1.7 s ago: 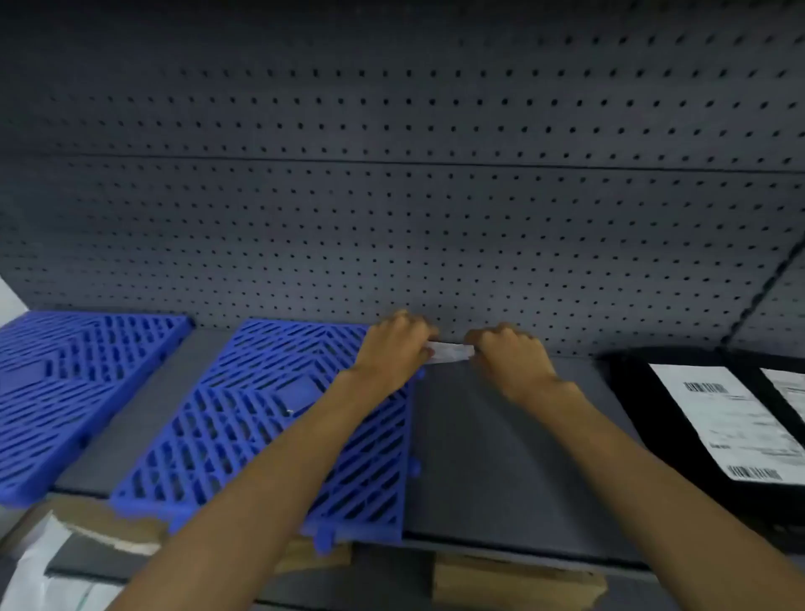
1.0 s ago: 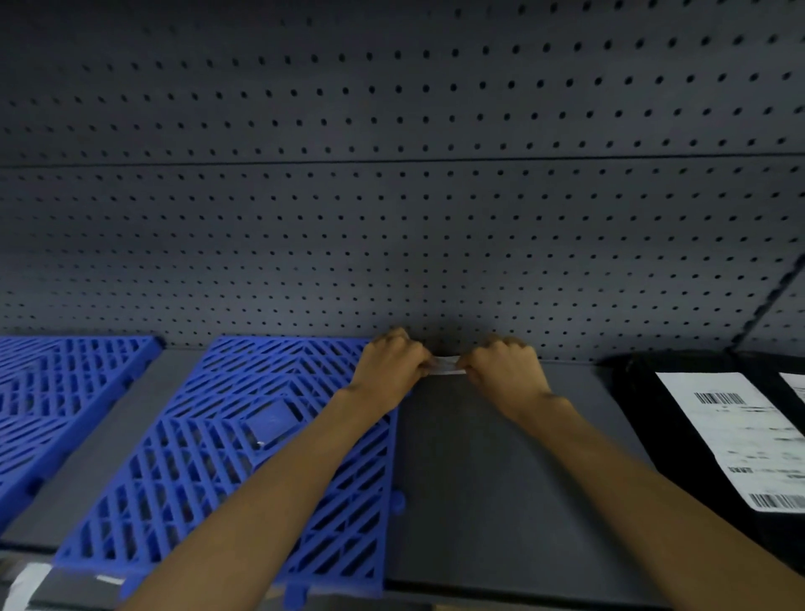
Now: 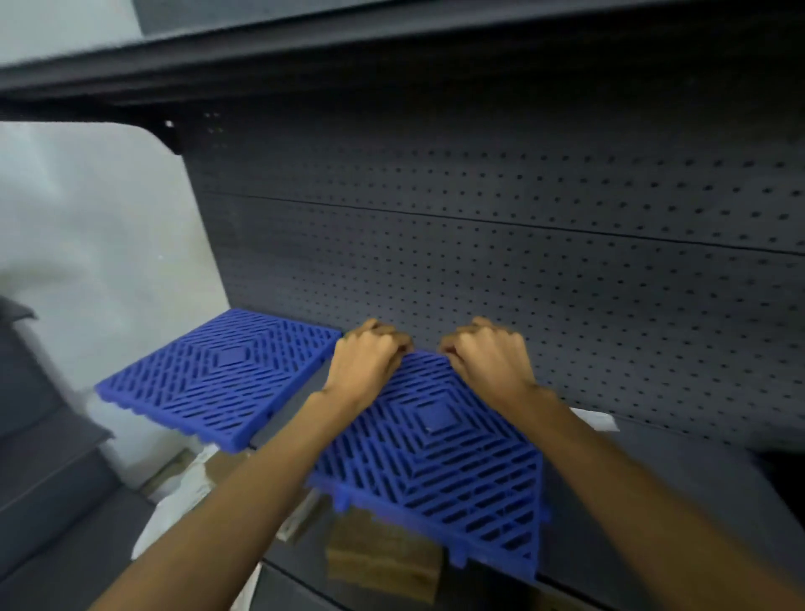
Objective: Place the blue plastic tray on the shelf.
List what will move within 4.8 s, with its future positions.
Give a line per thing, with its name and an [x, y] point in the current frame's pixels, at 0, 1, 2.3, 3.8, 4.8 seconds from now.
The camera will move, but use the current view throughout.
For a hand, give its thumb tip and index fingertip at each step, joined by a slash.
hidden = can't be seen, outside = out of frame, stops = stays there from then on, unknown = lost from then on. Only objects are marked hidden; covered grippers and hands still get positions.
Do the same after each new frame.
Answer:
white paper label: [441, 398] [158, 401] hidden [157, 401] [157, 401]
white paper label: [594, 420] hidden [573, 418] [501, 400] [396, 489]
left hand: [401, 346]/[409, 344] [122, 426]/[125, 414] [528, 405]/[534, 395] [479, 393]/[483, 384] [365, 511]/[377, 476]
right hand: [455, 343]/[444, 347] [164, 414]/[163, 405] [616, 443]/[595, 415] [539, 405]/[523, 401] [431, 534]/[420, 523]

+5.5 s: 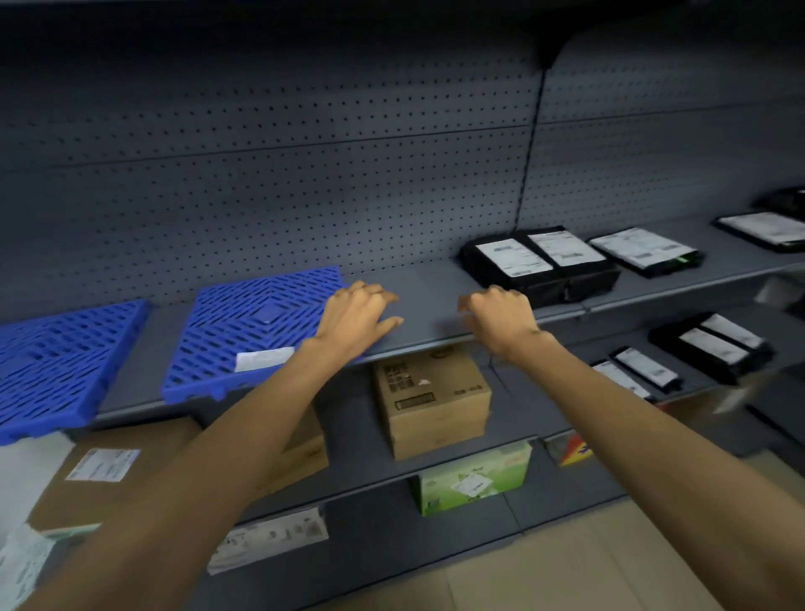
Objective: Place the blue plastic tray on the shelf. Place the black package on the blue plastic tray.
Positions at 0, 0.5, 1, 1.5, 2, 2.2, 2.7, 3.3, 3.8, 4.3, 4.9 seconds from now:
black package with shipping label: [509, 267] [509, 267] [509, 267] [515, 265] [521, 262] [516, 250] [445, 264] [124, 350] outside outside outside
black package with shipping label: [569, 257] [569, 257] [569, 257] [566, 255] [568, 242] [565, 227] [504, 225] [259, 274] [57, 281] [19, 300] outside
left hand: [400, 317]/[393, 293] [546, 283]/[532, 267] [555, 258]/[518, 256] [567, 269]/[510, 250] [554, 279]/[503, 252] [548, 274]/[496, 245] [481, 295]/[416, 272] [208, 381]/[29, 395] outside outside outside
right hand: [481, 313]/[469, 305] [626, 279]/[617, 277] [565, 269]/[579, 248] [570, 274]/[575, 241] [579, 272]/[585, 228] [575, 263]/[584, 213] [512, 276]/[521, 207] [261, 349]/[289, 249] [42, 335]/[96, 257] outside/[64, 277] outside/[59, 302]

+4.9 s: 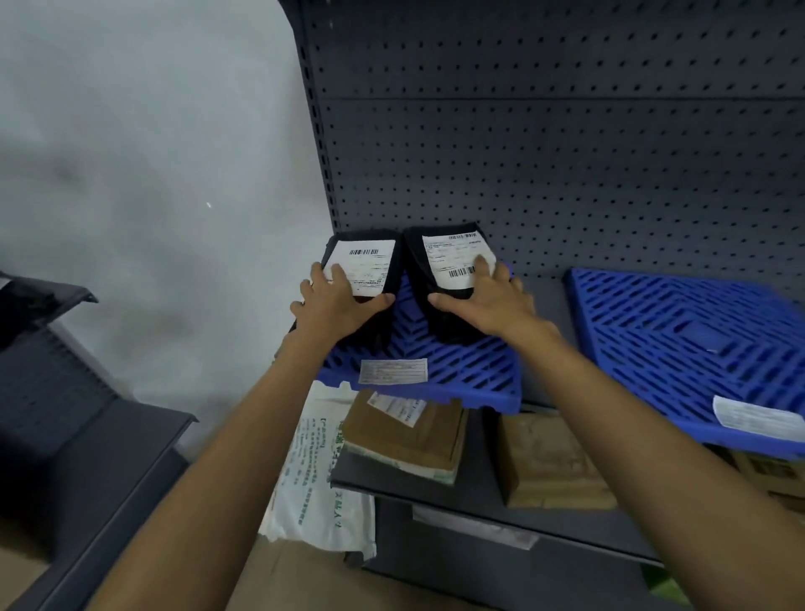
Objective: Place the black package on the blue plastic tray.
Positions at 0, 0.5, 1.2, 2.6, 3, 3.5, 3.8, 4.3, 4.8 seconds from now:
black package with shipping label: [361, 277] [327, 302] stops
left hand: [394, 296]/[337, 271] [558, 302]/[559, 273] outside unknown
right hand: [429, 295]/[478, 256] [651, 330]/[666, 304] outside unknown

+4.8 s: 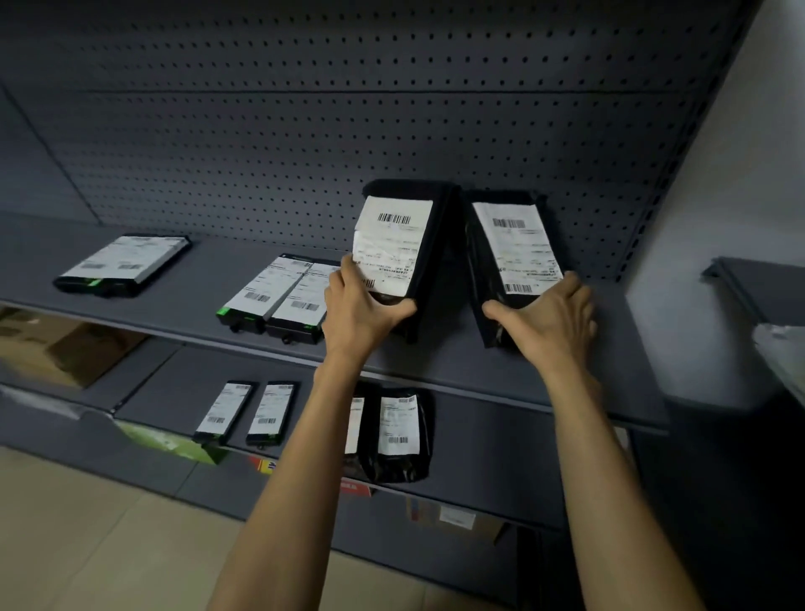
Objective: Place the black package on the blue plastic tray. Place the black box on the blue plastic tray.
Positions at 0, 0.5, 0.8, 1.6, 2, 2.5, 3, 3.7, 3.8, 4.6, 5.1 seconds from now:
black package with shipping label: [396, 252] [161, 232] outside outside outside outside outside outside outside outside hidden
black package with shipping label: [513, 256] [276, 208] [54, 215] outside outside outside outside outside outside outside hidden
left hand: [413, 302]/[351, 257] [196, 287]/[82, 244] outside outside outside outside outside outside outside outside outside
right hand: [484, 306]/[566, 277] [270, 271]/[345, 218] [70, 278]/[152, 215] outside outside outside outside outside outside outside outside

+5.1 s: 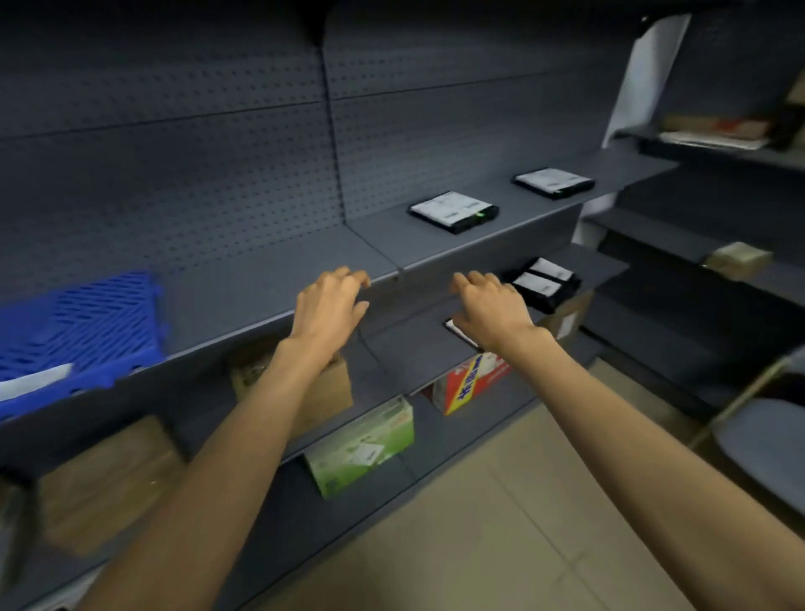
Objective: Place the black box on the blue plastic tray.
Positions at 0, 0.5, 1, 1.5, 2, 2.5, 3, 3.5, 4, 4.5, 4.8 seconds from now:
small black package with shipping label: [537, 289] [537, 289] [537, 289] [537, 289] [537, 289] [537, 289] [537, 289] [529, 289] [535, 282] [542, 303] [545, 337]
small black package with shipping label: [552, 272] [552, 272] [552, 272] [552, 272] [552, 272] [552, 272] [552, 272] [549, 274] [555, 271] [545, 288] [519, 308]
left hand: [364, 301]/[363, 283] [505, 260]/[503, 247] [489, 211]/[484, 202] [523, 196]/[513, 190] [606, 211]/[599, 201] [594, 259]/[582, 252] [566, 281]/[539, 279] [555, 296]/[524, 289] [558, 291]/[528, 285] [569, 314]/[535, 310] [573, 347]/[539, 351]
right hand: [454, 311]/[457, 281] [574, 281]/[572, 261] [534, 213]/[533, 202] [548, 193]/[545, 184] [637, 201]/[630, 192] [616, 260]/[611, 252] [568, 278]/[572, 265] [557, 291]/[562, 268] [568, 286]/[569, 262] [576, 304]/[567, 273] [575, 327]/[552, 285]

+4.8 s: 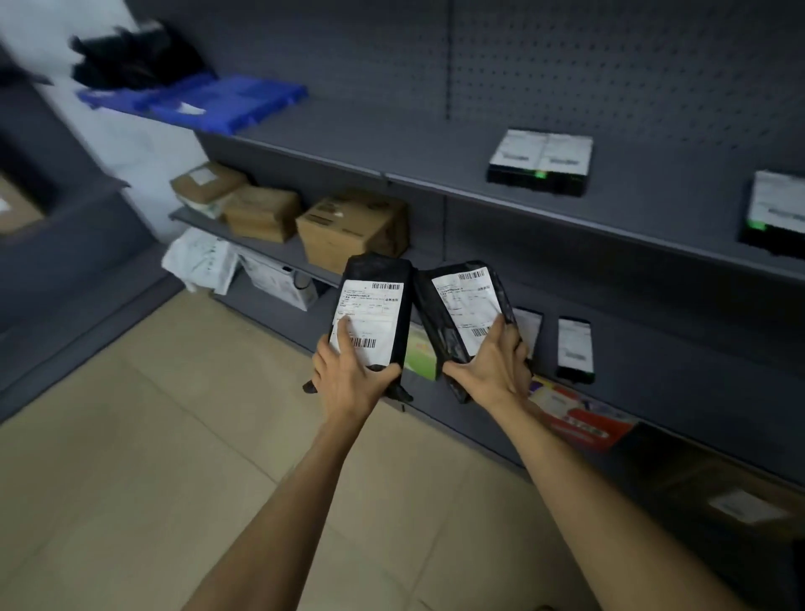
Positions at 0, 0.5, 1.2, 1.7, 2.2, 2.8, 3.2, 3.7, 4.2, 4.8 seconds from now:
small black package with shipping label: [370, 321] [175, 205] [126, 71] [153, 52] [208, 82] [196, 77] stops
small black package with shipping label: [468, 312] [280, 171] [209, 48] [214, 36] [257, 76] [243, 73] [252, 79] stops
left hand: [397, 366]/[344, 320] [200, 241]/[117, 203] [144, 81]/[81, 55] [146, 52]/[112, 34] [194, 72]/[174, 58] [183, 74]/[185, 54] [225, 95]/[238, 82] [337, 147]/[353, 136] [448, 178]/[456, 165] [516, 168]/[512, 158]
right hand: [442, 365]/[503, 315] [256, 229]/[312, 163] [190, 79]/[230, 36] [179, 51]/[218, 20] [213, 81]/[251, 64] [214, 84]/[233, 67] [254, 116]/[272, 108] [364, 191]/[392, 183] [501, 218]/[529, 211] [536, 182]/[566, 151]

